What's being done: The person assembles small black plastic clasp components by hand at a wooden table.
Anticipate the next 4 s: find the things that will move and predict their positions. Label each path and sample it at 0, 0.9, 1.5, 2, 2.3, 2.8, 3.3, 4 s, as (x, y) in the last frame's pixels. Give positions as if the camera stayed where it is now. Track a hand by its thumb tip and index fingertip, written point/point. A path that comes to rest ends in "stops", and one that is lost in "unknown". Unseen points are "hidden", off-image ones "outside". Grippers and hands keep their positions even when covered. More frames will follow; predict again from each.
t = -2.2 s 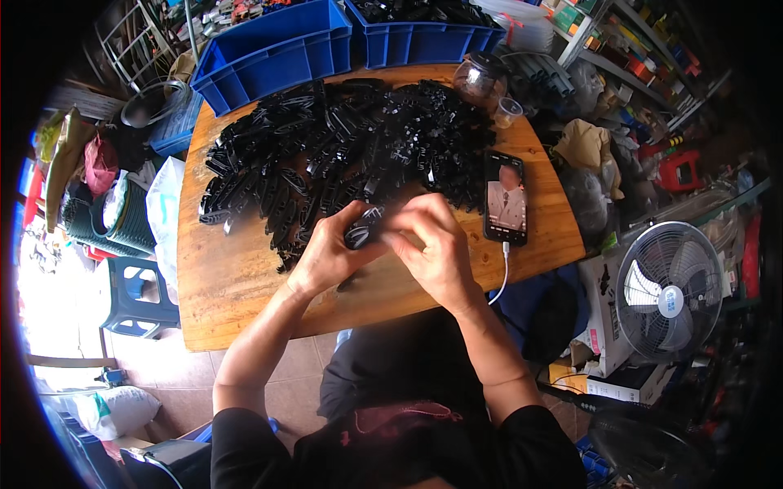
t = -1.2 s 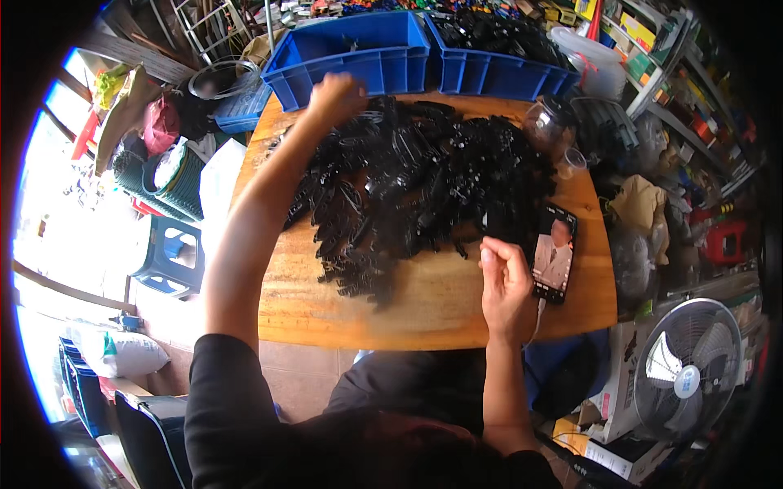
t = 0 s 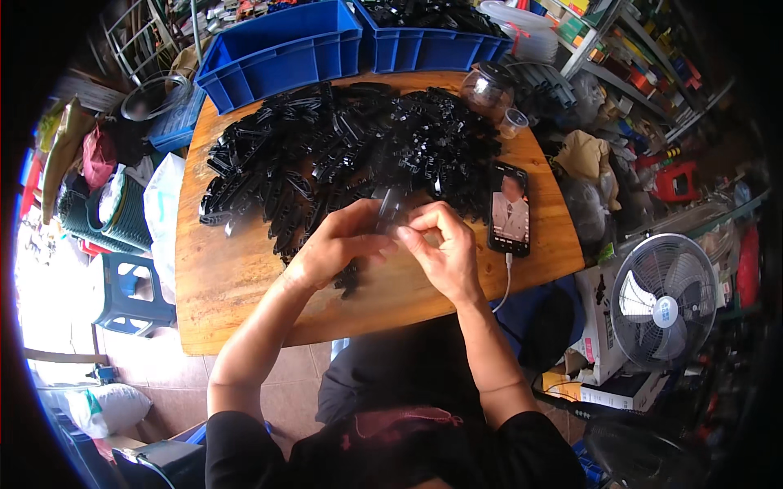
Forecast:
bunch of black plastic clasp housings: (389, 211) (394, 226) (397, 236) (336, 203) (303, 186) (351, 208) (358, 219) (370, 228)
small black plastic insert: hidden hidden hidden (424, 206) (432, 217) (402, 228) hidden hidden
left hand: (385, 242)/(395, 211) (382, 257)/(393, 217) (390, 257)/(394, 229) (308, 185)/(297, 169) (322, 181)/(330, 170) (375, 217)/(382, 206) (382, 230)/(387, 209) (385, 254)/(381, 226)
right hand: (404, 229)/(410, 221) (401, 240)/(398, 233) (394, 247)/(404, 221) (429, 210)/(428, 200) (438, 226)/(434, 212) (395, 236)/(405, 225) (399, 236)/(399, 229) (389, 241)/(389, 223)

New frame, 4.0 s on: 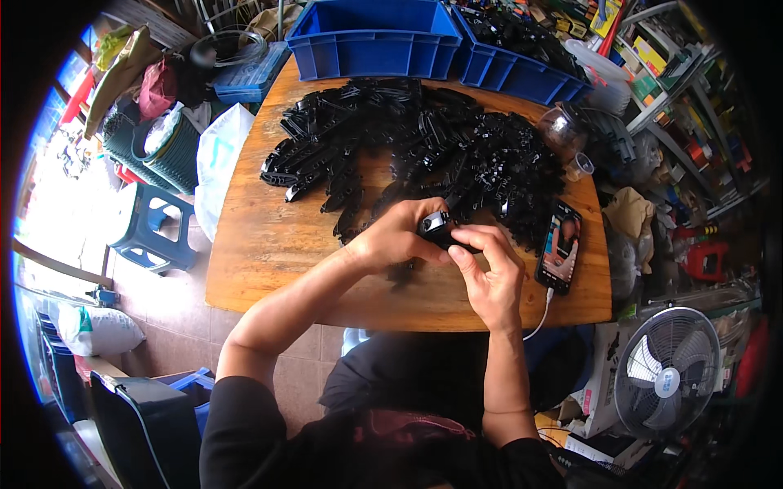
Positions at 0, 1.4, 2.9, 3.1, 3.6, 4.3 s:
bunch of black plastic clasp housings: (440, 230) (420, 204) hidden hidden hidden hidden
bunch of black plastic clasp housings: hidden hidden hidden hidden (413, 175) (440, 215)
left hand: (447, 258)/(449, 231) (426, 227)/(439, 196) (359, 11)/(344, 3) (439, 158)/(440, 145) (399, 163)/(416, 157) (428, 206)/(448, 208)
right hand: (457, 247)/(461, 229) (472, 242)/(473, 231) (492, 251)/(492, 241) (511, 222)/(517, 208) (465, 224)/(465, 221) (462, 231)/(468, 220)

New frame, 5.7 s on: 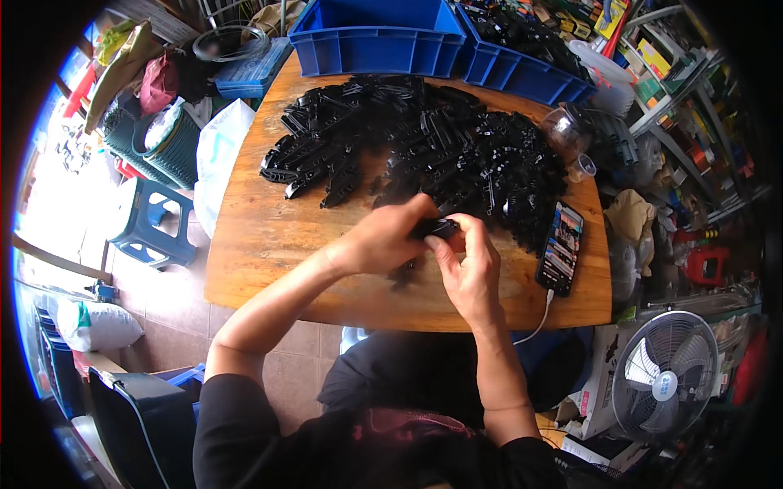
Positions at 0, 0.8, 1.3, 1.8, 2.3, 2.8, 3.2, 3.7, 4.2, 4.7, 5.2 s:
bunch of black plastic clasp housings: (434, 229) (338, 178) (424, 198) (432, 220) (441, 222) (440, 225) (400, 180) (357, 173) (421, 204) (420, 204) (401, 187)
small black plastic insert: hidden (423, 185) (480, 220) hidden hidden hidden hidden hidden hidden hidden hidden
left hand: (418, 240)/(424, 214) (358, 189)/(357, 178) (438, 222)/(448, 198) (433, 251)/(441, 210) (434, 259)/(440, 235) (440, 257)/(437, 230) (407, 199)/(410, 164) (360, 179)/(361, 163) (432, 218)/(438, 201) (436, 220)/(440, 204) (425, 208)/(426, 190)
right hand: (438, 238)/(456, 214) (440, 186)/(429, 180) (480, 226)/(478, 207) (454, 231)/(456, 222) (472, 231)/(475, 226) (457, 232)/(467, 216) (477, 208)/(483, 192) (481, 245)/(478, 228) (472, 243)/(478, 235) (477, 228)/(479, 213) (459, 230)/(460, 221)

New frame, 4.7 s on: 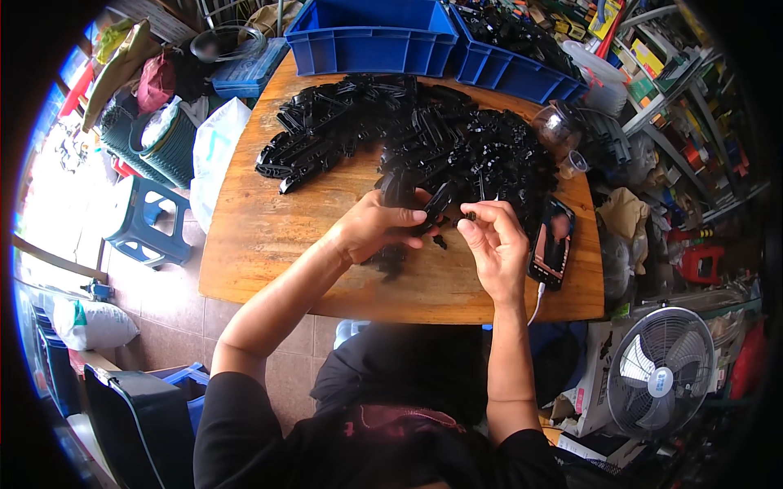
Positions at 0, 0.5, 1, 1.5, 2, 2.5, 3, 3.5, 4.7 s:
bunch of black plastic clasp housings: (409, 199) (390, 183) (366, 158) (370, 183) (374, 188) (379, 193) (412, 226) (417, 227) (388, 195)
small black plastic insert: (470, 216) hidden hidden hidden hidden hidden (455, 255) hidden hidden
left hand: (424, 214)/(428, 199) (413, 203)/(414, 186) (386, 175)/(391, 157) (389, 196)/(392, 179) (393, 203)/(395, 185) (401, 210)/(405, 194) (421, 245)/(429, 231) (425, 251)/(430, 231) (398, 212)/(406, 196)
right hand: (465, 221)/(466, 207) (447, 224)/(447, 216) (428, 369)/(430, 366) (417, 368)/(418, 364) (412, 379)/(420, 374) (436, 353)/(432, 349) (469, 262)/(464, 250) (443, 259)/(443, 250) (442, 226)/(433, 216)

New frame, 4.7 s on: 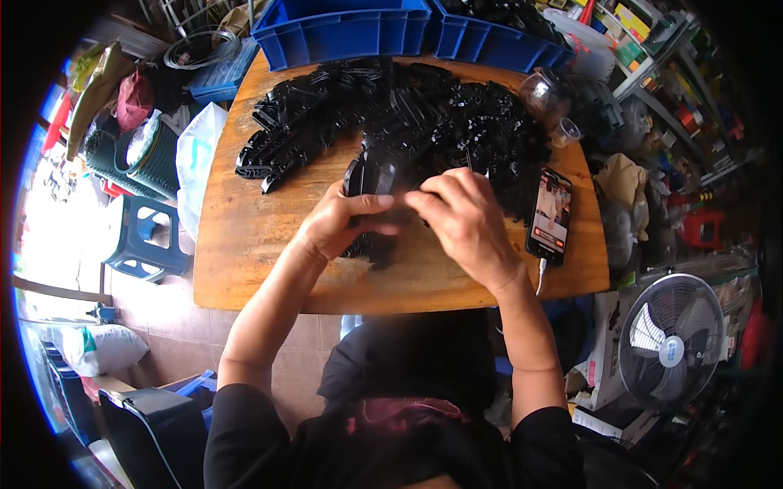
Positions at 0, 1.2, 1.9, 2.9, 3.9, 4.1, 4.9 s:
bunch of black plastic clasp housings: (371, 181) (380, 189) (390, 198) (403, 191) hidden hidden hidden
left hand: (383, 198)/(390, 180) (395, 205)/(391, 174) (409, 224)/(404, 188) (414, 221)/(402, 180) (346, 158)/(336, 143) (346, 175)/(350, 156) (365, 176)/(384, 164)
right hand: (431, 208)/(419, 198) (418, 213)/(430, 202) (432, 222)/(435, 215) (420, 202)/(429, 177) (451, 195)/(445, 185) (440, 213)/(437, 205) (434, 217)/(435, 197)

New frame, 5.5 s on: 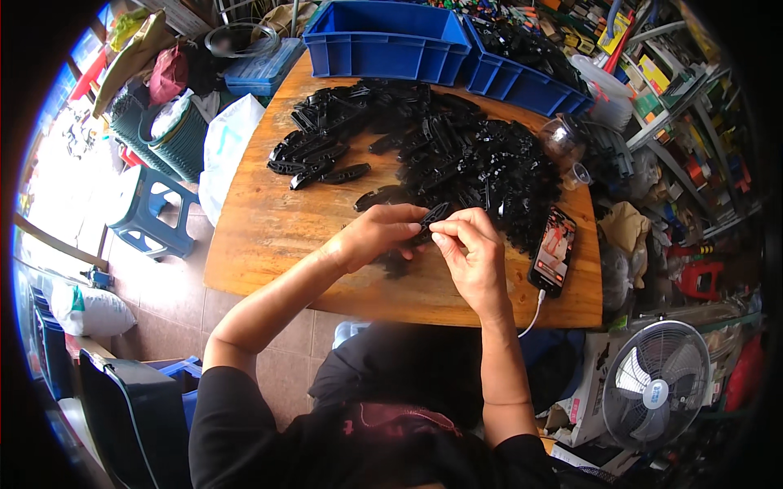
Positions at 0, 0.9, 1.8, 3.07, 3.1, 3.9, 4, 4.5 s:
bunch of black plastic clasp housings: (431, 221) hidden (432, 234) (343, 171) (352, 173) (428, 218) (424, 223) (405, 5)
left hand: (420, 227)/(430, 218) (344, 181)/(346, 164) (431, 258)/(443, 212) (361, 188)/(359, 178) (369, 192)/(370, 181) (427, 251)/(424, 220) (426, 250)/(420, 220) outside/(388, 2)
right hand: (438, 234)/(436, 227) (430, 238)/(433, 228) (447, 245)/(446, 237) (472, 229)/(469, 223) (474, 231)/(470, 224) (448, 226)/(459, 205) (439, 230)/(453, 202) (442, 217)/(451, 195)

